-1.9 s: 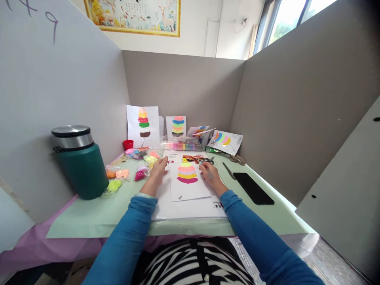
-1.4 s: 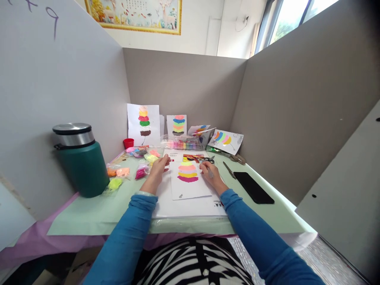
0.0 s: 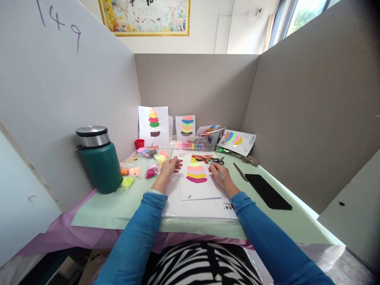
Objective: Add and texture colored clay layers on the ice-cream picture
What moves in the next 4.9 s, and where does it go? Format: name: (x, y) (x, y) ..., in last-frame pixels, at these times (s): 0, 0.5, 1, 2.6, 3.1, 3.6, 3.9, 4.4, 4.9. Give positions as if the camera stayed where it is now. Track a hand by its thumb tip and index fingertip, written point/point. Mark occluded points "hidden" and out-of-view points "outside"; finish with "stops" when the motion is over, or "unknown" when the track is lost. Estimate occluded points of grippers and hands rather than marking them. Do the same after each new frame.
small bag of blue clay: (146, 154) (146, 154) (146, 154) (146, 154) (151, 146) (156, 139) (179, 160) (184, 171) (189, 171)
right hand: (211, 166)/(210, 171) (211, 166)/(209, 172) (210, 166)/(209, 172) (209, 167)/(208, 173) (207, 167)/(206, 173) (215, 171)/(212, 170) (221, 171)/(215, 170) (192, 165)/(190, 169) (194, 163)/(191, 167)

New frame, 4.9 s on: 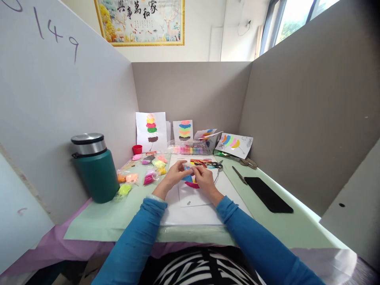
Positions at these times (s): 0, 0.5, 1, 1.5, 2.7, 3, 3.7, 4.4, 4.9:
small bag of blue clay: (188, 176) (183, 169) (185, 172) (188, 167) (190, 168) (191, 170) (189, 170) (186, 170) (181, 167)
metal palette knife: (217, 176) (217, 176) (217, 176) (217, 176) (217, 176) (217, 176) (217, 176) (216, 182) (215, 185)
left hand: (191, 170)/(188, 162) (182, 176)/(186, 166) (182, 176)/(188, 169) (187, 169)/(187, 165) (186, 171)/(186, 175) (188, 172)/(187, 176) (193, 175)/(193, 168) (189, 173)/(188, 169) (185, 170)/(182, 167)
right hand: (193, 168)/(190, 172) (194, 166)/(193, 170) (190, 172)/(189, 175) (193, 168)/(193, 171) (194, 170)/(194, 172) (196, 170)/(196, 172) (197, 166)/(200, 169) (198, 164)/(196, 167) (216, 177)/(216, 173)

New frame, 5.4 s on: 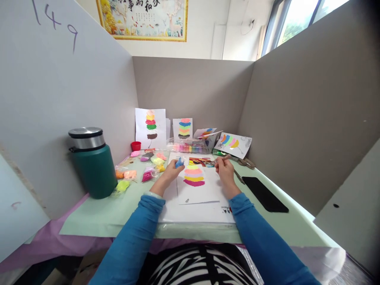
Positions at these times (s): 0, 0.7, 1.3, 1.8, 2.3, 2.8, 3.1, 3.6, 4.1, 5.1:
small bag of blue clay: (179, 163) (184, 167) (184, 167) (186, 168) (186, 170) stops
metal palette knife: (223, 159) (220, 161) (219, 161) (214, 162) (212, 161) (211, 161) (211, 162) (209, 163) stops
left hand: (183, 166)/(180, 165) (189, 170)/(188, 166) (186, 170)/(187, 162) (190, 171)/(189, 164) (189, 165)/(192, 167) (187, 162)/(183, 174) stops
right hand: (217, 156)/(218, 161) (215, 157)/(212, 161) (214, 158)/(211, 162) (212, 157)/(207, 163) (214, 158)/(209, 162) (212, 158)/(207, 162) stops

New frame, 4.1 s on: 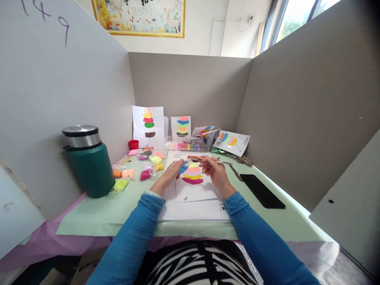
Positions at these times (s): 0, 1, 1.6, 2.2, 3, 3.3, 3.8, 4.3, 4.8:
metal palette knife: (207, 162) (207, 161) (208, 161) (214, 161) stops
left hand: (184, 159)/(180, 171) (184, 158)/(181, 170) (185, 160)/(184, 170) (188, 163)/(188, 164) (187, 162)/(187, 166) stops

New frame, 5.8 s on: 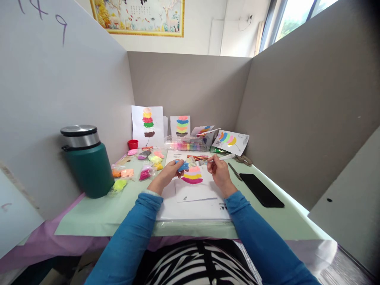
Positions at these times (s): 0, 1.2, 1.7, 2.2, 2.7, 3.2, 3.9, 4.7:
metal palette knife: (214, 161) (211, 161) (210, 161) (210, 162) (209, 161) (203, 158) (208, 163) (208, 162)
left hand: (184, 160)/(184, 168) (185, 160)/(183, 167) (181, 156)/(180, 166) (179, 155)/(181, 165) (181, 157)/(187, 159) (182, 157)/(183, 166) (180, 156)/(177, 167) (180, 155)/(182, 160)
right hand: (215, 154)/(209, 161) (210, 156)/(206, 162) (209, 156)/(204, 161) (207, 159)/(201, 162) (207, 158)/(202, 163) (210, 156)/(204, 158) (205, 160)/(200, 163) (205, 159)/(200, 160)

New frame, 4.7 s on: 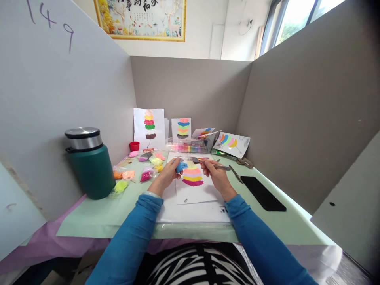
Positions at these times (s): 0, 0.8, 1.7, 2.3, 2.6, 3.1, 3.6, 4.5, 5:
left hand: (181, 157)/(183, 162) (181, 158)/(181, 163) (181, 157)/(179, 162) (181, 157)/(180, 161) (180, 158)/(180, 161) (179, 157)/(179, 160) (183, 166)/(179, 160) stops

